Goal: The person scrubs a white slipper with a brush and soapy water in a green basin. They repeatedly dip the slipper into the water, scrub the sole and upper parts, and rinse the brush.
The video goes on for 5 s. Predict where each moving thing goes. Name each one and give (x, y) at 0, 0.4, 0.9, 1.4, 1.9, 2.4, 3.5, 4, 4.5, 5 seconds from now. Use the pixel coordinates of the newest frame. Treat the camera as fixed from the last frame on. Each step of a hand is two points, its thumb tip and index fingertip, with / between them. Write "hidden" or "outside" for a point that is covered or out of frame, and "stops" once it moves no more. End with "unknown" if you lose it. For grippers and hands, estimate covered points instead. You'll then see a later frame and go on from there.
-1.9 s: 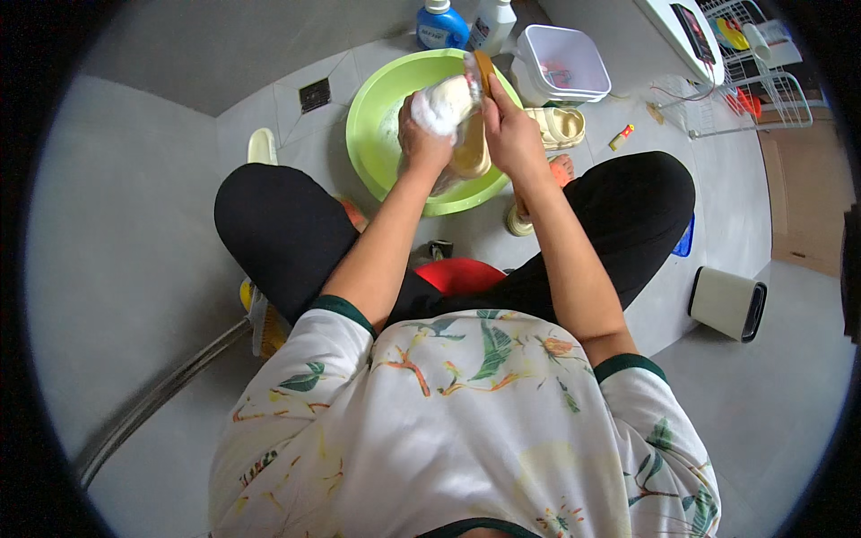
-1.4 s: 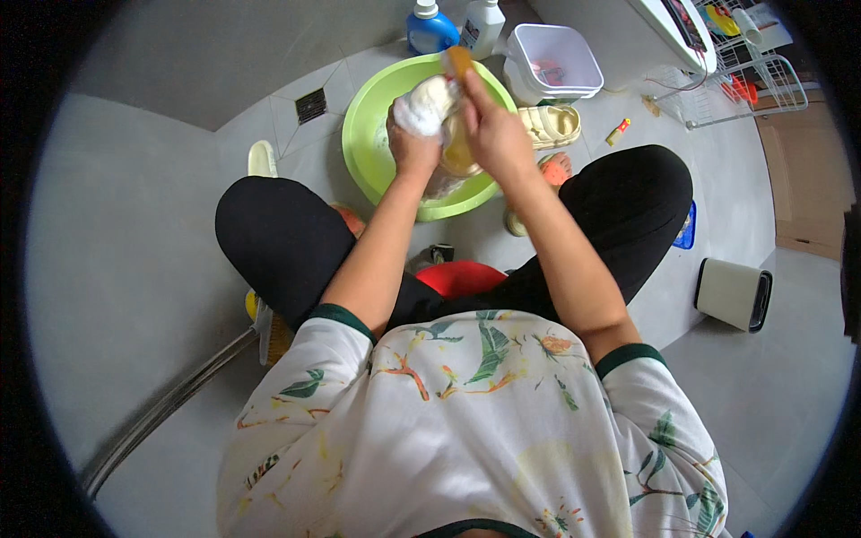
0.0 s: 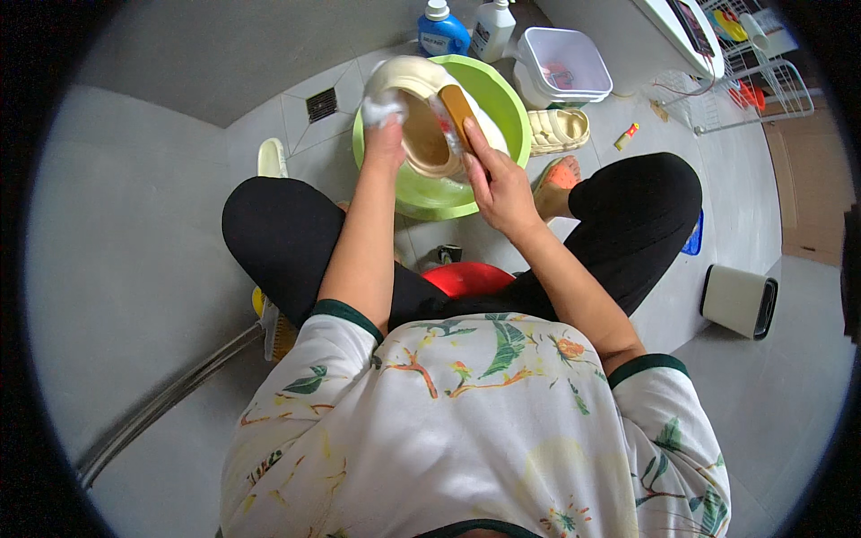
cream white clog slipper: (428, 118) (453, 156) (438, 146) (449, 166) (439, 144) (428, 135) (443, 157) (444, 158) (437, 146) (428, 136)
wooden scrub brush: (467, 132) (479, 114) (473, 135) (454, 95) (467, 104) (465, 137) (442, 103) (441, 95) (454, 119) (471, 141)
left hand: (408, 101)/(400, 78) (427, 116)/(430, 87) (404, 98)/(412, 86) (416, 111)/(415, 99) (395, 93)/(399, 92) (377, 96)/(391, 91) (390, 110)/(394, 103) (405, 102)/(410, 92) (395, 97)/(401, 87) (387, 94)/(401, 89)
right hand: (468, 162)/(467, 123) (481, 135)/(476, 102) (479, 156)/(474, 122) (459, 118)/(453, 84) (470, 126)/(466, 93) (473, 162)/(465, 126) (449, 123)/(441, 89) (448, 116)/(441, 83) (461, 141)/(453, 106) (475, 162)/(471, 125)

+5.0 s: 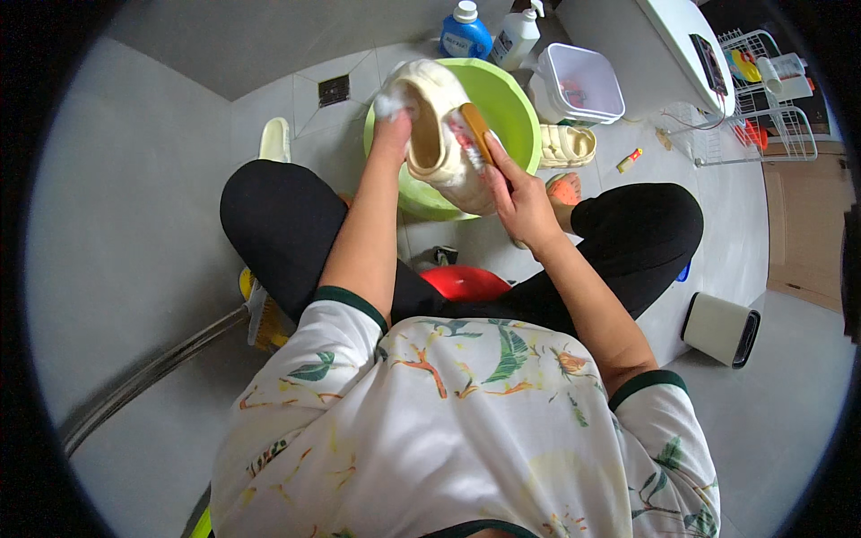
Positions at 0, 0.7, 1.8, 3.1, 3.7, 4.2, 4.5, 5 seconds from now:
cream white clog slipper: (439, 137) (440, 143) (439, 117) (416, 93) (447, 115) (444, 130) (445, 143) (450, 120)
wooden scrub brush: (487, 148) (480, 118) (506, 157) (487, 137) (482, 98) (499, 118) (473, 119) (483, 139)
left hand: (403, 90)/(417, 88) (404, 89)/(418, 84) (402, 82)/(392, 68) (397, 87)/(361, 78) (437, 106)/(415, 77) (455, 128)/(448, 99) (452, 135)/(446, 104) (429, 112)/(417, 85)
right hand: (488, 169)/(488, 132) (482, 142)/(483, 104) (502, 157)/(511, 136) (487, 143)/(494, 117) (478, 118)/(487, 83) (495, 113)/(492, 100) (469, 134)/(473, 106) (483, 143)/(497, 118)

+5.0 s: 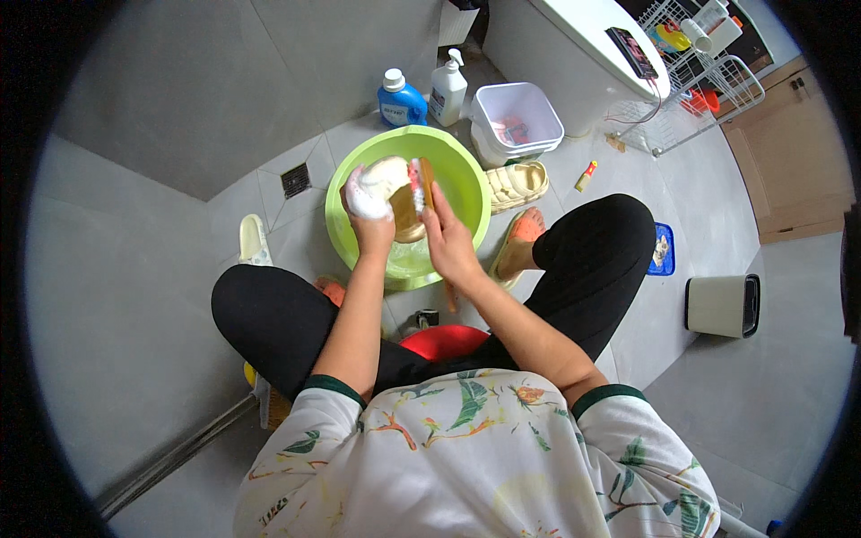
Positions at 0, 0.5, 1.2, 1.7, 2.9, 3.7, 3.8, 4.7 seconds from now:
cream white clog slipper: (397, 195) (389, 197) (430, 169) (393, 189) (385, 187) (414, 185) (410, 185) (396, 187)
wooden scrub brush: (429, 207) (416, 268) (457, 227) (438, 237) (416, 233) (432, 213) (428, 213) (414, 219)
left hand: (378, 191)/(361, 168) (376, 200)/(348, 184) (398, 228)/(401, 205) (371, 200)/(399, 184) (392, 199)/(358, 184) (406, 208)/(379, 178) (403, 208)/(377, 177) (399, 219)/(379, 174)
right hand: (429, 211)/(439, 183) (411, 259)/(405, 253) (438, 187)/(433, 170) (411, 227)/(413, 204) (413, 243)/(413, 213) (410, 196)/(411, 190) (409, 198)/(409, 193) (408, 218)/(407, 193)

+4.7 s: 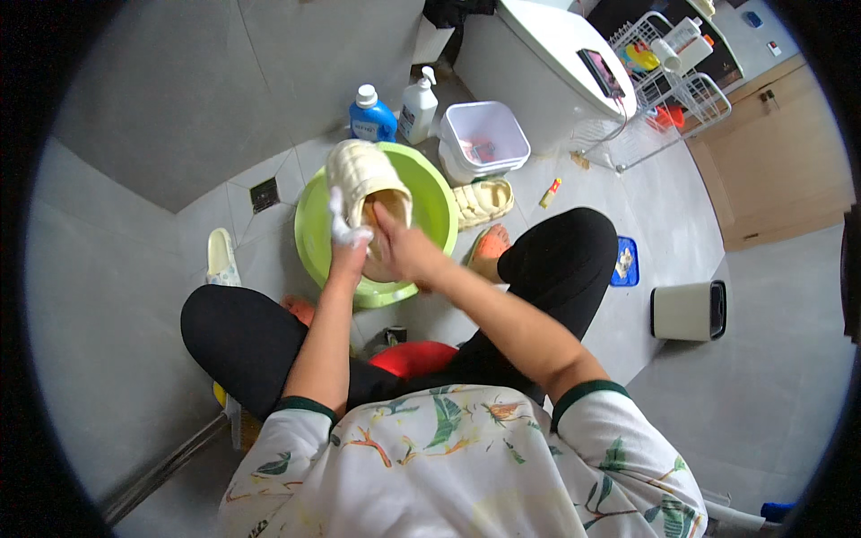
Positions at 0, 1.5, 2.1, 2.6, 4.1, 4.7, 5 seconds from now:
cream white clog slipper: (369, 199) (383, 197) (362, 195) (379, 194) (382, 197) (381, 196) (387, 201)
wooden scrub brush: (386, 231) (396, 226) (384, 233) (409, 215) (410, 155) (389, 200) (382, 213)
left hand: (371, 231)/(351, 187) (371, 230)/(362, 187) (367, 226)/(353, 183) (367, 223)/(354, 180) (364, 229)/(367, 194) (370, 235)/(372, 212) (376, 237)/(359, 210)
right hand: (380, 231)/(379, 205) (380, 214)/(385, 204) (386, 245)/(387, 212) (395, 223)/(399, 204) (413, 185)/(413, 150) (404, 223)/(396, 185) (402, 238)/(391, 196)

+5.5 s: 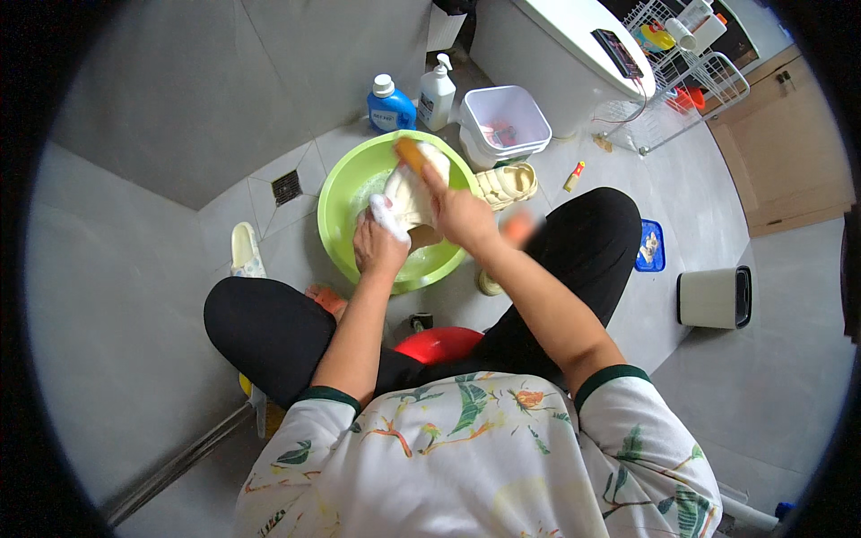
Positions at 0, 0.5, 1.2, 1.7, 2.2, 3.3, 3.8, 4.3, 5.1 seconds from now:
cream white clog slipper: (417, 195) (412, 198) (411, 199) (403, 189) (408, 199) (422, 197) (425, 176) (419, 186) (413, 223)
wooden scrub brush: (426, 175) (424, 173) (439, 161) (414, 202) (434, 171) (429, 165) (472, 164) (455, 151) (427, 198)
left hand: (397, 221)/(386, 204) (390, 220)/(378, 206) (397, 222)/(380, 208) (389, 218)/(375, 206) (390, 215)/(379, 207) (401, 220)/(388, 207) (416, 223)/(389, 195) (412, 205)/(390, 182) (428, 237)/(387, 196)
right hand: (435, 197)/(430, 161) (431, 210)/(424, 170) (435, 197)/(435, 160) (433, 230)/(427, 191) (439, 205)/(442, 167) (438, 199)/(434, 161) (451, 153)/(465, 139) (424, 206)/(463, 141) (420, 244)/(432, 186)

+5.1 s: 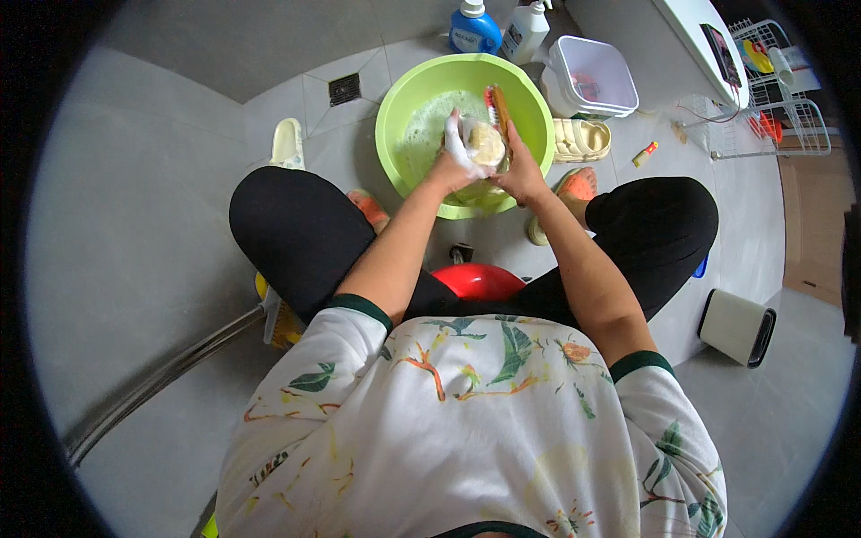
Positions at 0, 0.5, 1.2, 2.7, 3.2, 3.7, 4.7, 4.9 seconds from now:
cream white clog slipper: (483, 151) (480, 164) (475, 163) (463, 144) (464, 153) (455, 154) (457, 152) (451, 159)
wooden scrub brush: (503, 129) (497, 140) (493, 149) (495, 156) (499, 141) (496, 143) (503, 164) (500, 169)
left hand: (495, 169)/(462, 116) (487, 145)/(470, 104) (481, 144)/(460, 108) (473, 162)/(451, 120) (469, 152)/(451, 120) (457, 141)/(439, 133) (447, 171)/(437, 173) (446, 162)/(440, 160)
right hand: (485, 173)/(512, 119) (493, 168)/(492, 140) (495, 182)/(491, 153) (488, 157)/(509, 146) (491, 154)/(506, 145) (494, 138)/(512, 134) (496, 163)/(514, 148) (494, 166)/(513, 152)

